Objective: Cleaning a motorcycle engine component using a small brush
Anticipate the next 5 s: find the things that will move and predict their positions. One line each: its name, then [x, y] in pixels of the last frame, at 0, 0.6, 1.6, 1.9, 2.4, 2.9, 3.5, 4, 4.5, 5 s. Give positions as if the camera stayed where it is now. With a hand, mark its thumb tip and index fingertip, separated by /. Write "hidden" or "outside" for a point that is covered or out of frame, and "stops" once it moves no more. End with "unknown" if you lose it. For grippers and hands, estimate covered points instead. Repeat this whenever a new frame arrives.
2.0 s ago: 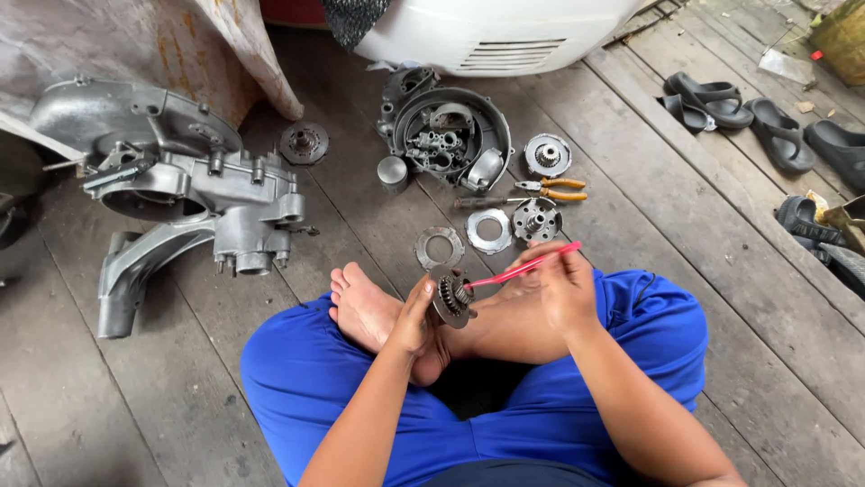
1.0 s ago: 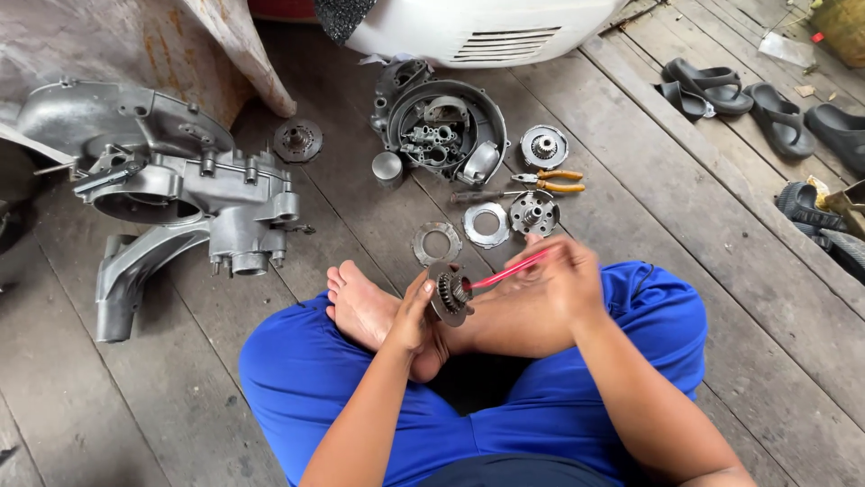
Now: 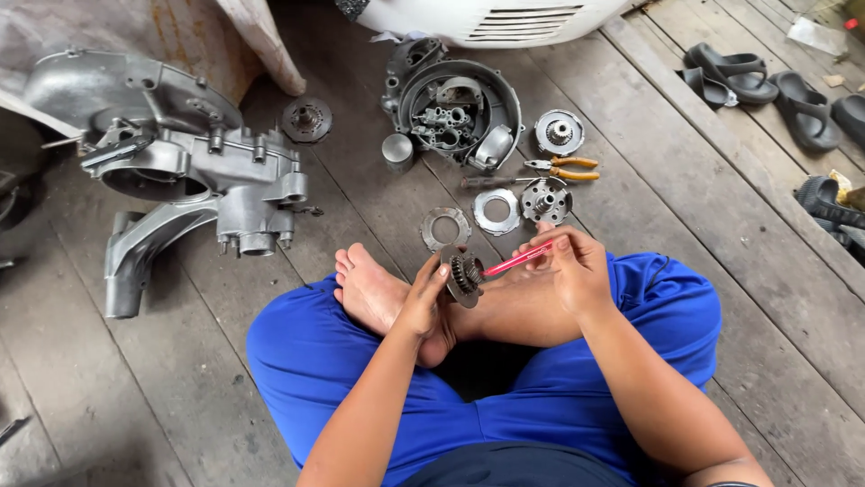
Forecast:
red toothbrush: [522, 258] [538, 242] [526, 242] [543, 238] [533, 244] [535, 244] [537, 242] [539, 242] [529, 247] [530, 252]
left hand: [457, 273]/[475, 252] [462, 271]/[464, 244] [475, 277]/[456, 238] [476, 277]/[461, 238] [476, 281]/[459, 240] [483, 287]/[462, 243] [491, 299]/[466, 245] stops
right hand: [575, 229]/[548, 238] [599, 212]/[575, 219] [570, 214]/[551, 222] [586, 208]/[563, 216] [590, 210]/[562, 218] [588, 215]/[565, 222] [572, 212]/[548, 226] [582, 209]/[557, 221] [580, 209]/[555, 224] [570, 216]/[549, 230]

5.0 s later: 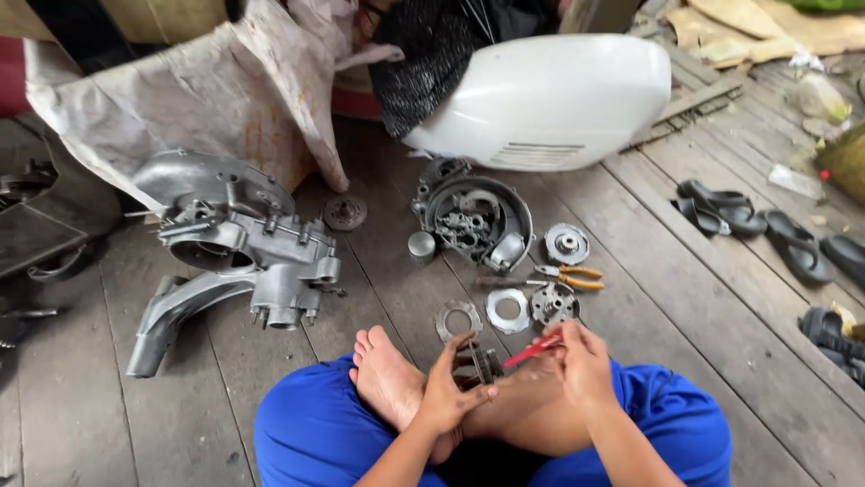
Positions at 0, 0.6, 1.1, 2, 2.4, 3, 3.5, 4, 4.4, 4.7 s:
red toothbrush: [535, 348] [534, 346] [535, 352] [533, 351] [532, 351] [541, 340] [540, 339] [541, 339] [544, 340] [551, 335]
left hand: [497, 386]/[474, 331] [492, 380]/[473, 331] [469, 359]/[478, 345] [456, 338]/[484, 350] [457, 332]/[479, 350] [490, 383]/[462, 325] [475, 364]/[467, 326] [482, 369]/[468, 326] stops
right hand: [573, 316]/[554, 328] [584, 315]/[564, 325] [574, 334]/[548, 341] [585, 330]/[559, 337] [578, 334]/[552, 341] [587, 315]/[565, 324] [600, 315]/[574, 321] [598, 313]/[575, 320] [602, 312]/[576, 320] [609, 310]/[586, 316]

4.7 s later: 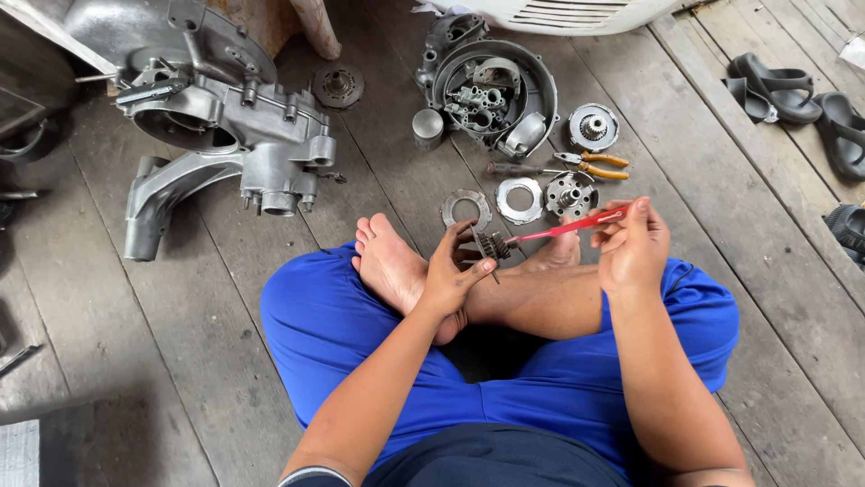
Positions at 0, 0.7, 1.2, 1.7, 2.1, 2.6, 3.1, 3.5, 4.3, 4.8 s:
metal clutch basket with gear: [485, 249] [486, 248] [486, 250] [484, 252] [484, 250] [477, 249] [482, 250] [483, 253] [462, 236] [458, 256]
red toothbrush: [566, 227] [561, 229] [567, 224] [554, 231] [558, 227] [548, 232] [559, 228] [547, 239] [516, 225] [522, 240]
left hand: [495, 260]/[475, 218] [497, 261]/[476, 219] [495, 261]/[475, 221] [495, 264]/[473, 221] [500, 277]/[472, 218] [492, 263]/[472, 214] [489, 257]/[477, 217] [492, 258]/[478, 217] [438, 247]/[431, 218] [459, 266]/[455, 224]
right hand: [636, 201]/[608, 207] [625, 204]/[600, 210] [636, 194]/[609, 202] [618, 199]/[592, 209] [616, 201]/[589, 210] [610, 205]/[583, 213] [621, 205]/[592, 212] [600, 209]/[575, 218] [558, 219]/[540, 232] [529, 405]/[528, 410]

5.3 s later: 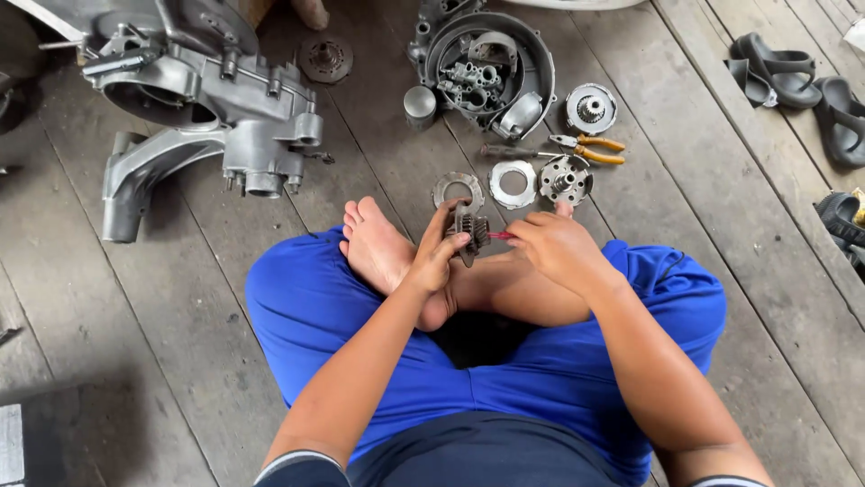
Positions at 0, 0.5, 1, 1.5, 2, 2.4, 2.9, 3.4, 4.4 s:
metal clutch basket with gear: [468, 234] [454, 216] [448, 214] [452, 216] [451, 214] [457, 219] [461, 224] [459, 223] [454, 221]
red toothbrush: [506, 235] [488, 224] [501, 226] [510, 228] [515, 222] [513, 226] [536, 211] [529, 222] [514, 226]
left hand: [467, 236]/[467, 199] [437, 207]/[439, 200] [443, 212]/[433, 193] [451, 218]/[437, 192] [476, 228]/[437, 188] [489, 241]/[441, 185] [492, 245]/[445, 189] [489, 241]/[443, 190] [486, 233]/[437, 189]
right hand: [515, 239]/[518, 234] [498, 234]/[496, 230] [507, 237]/[509, 234] [508, 234]/[511, 232] [521, 230]/[518, 230] [525, 234]/[521, 235] [540, 232]/[535, 230] [537, 240]/[533, 239] [524, 238]/[522, 236]

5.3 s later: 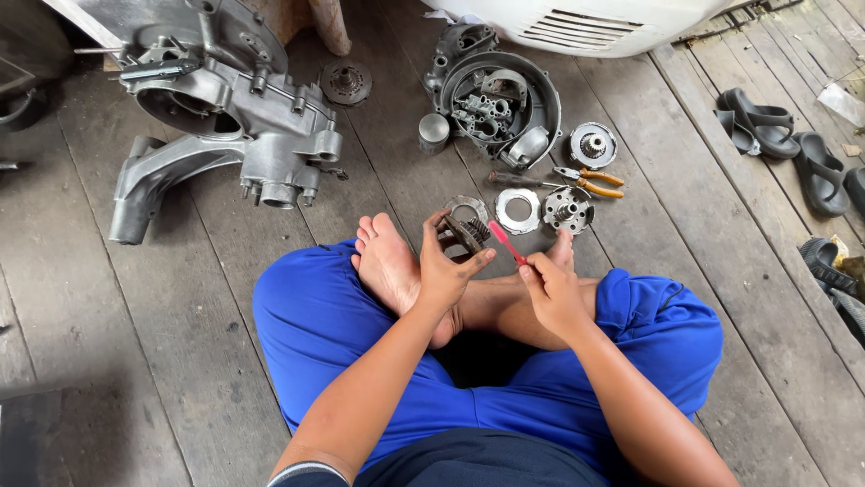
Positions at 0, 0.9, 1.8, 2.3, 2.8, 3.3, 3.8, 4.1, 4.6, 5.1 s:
metal clutch basket with gear: [462, 237] [460, 233] [464, 234] [466, 237] [495, 254] [502, 249] [476, 262] [467, 251] [469, 241] [475, 246]
red toothbrush: [516, 254] [529, 240] [515, 254] [519, 255] [528, 236] [555, 236] [504, 275] [536, 244] [514, 259] [528, 256]
left hand: [493, 248]/[447, 208] [490, 245]/[447, 208] [493, 248]/[448, 204] [495, 254]/[452, 204] [514, 285]/[488, 222] [512, 285]/[493, 230] [462, 236]/[485, 229] [462, 228]/[469, 233] [475, 241]/[463, 228] [482, 249]/[466, 230]
right hand: [525, 262]/[521, 265] [537, 248]/[531, 253] [526, 262]/[526, 263] [532, 260]/[529, 259] [520, 255]/[515, 242] [527, 260]/[534, 227] [493, 281]/[494, 256] [537, 259]/[531, 245] [521, 275]/[515, 255] [534, 277]/[524, 257]

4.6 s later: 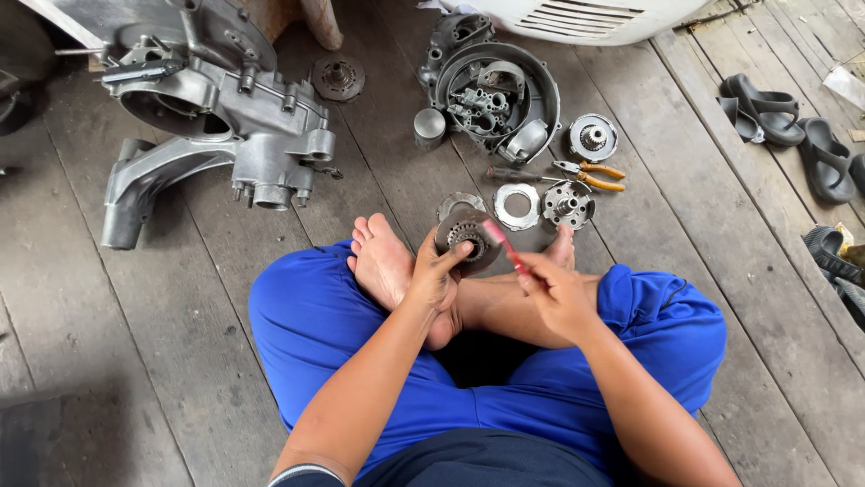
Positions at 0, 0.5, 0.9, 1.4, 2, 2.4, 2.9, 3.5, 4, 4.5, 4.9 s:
metal clutch basket with gear: [468, 241] [474, 245] [475, 251] [477, 252] [474, 254] [475, 253] [493, 274] [470, 248] [473, 231] [465, 232] [465, 223]
red toothbrush: [514, 258] [528, 255] [523, 277] [519, 263] [519, 274] [522, 273] [521, 266] [507, 292] [522, 265] [520, 253] [511, 258]
left hand: [473, 241]/[461, 227] [480, 249]/[464, 229] [486, 258]/[469, 235] [480, 258]/[476, 229] [473, 263]/[471, 231] [472, 263]/[474, 230] [482, 281]/[492, 234] [461, 261]/[461, 233] [464, 242]/[464, 209] [459, 240]/[456, 219] [465, 233]/[455, 215]
right hand: [521, 275]/[515, 255] [535, 276]/[524, 256] [539, 282]/[527, 271] [505, 276]/[512, 269] [531, 295]/[524, 285] [536, 293]/[529, 283] [510, 287]/[524, 285] [525, 312]/[513, 286] [540, 285]/[528, 266] [530, 273]/[521, 263] [528, 272]/[516, 262]

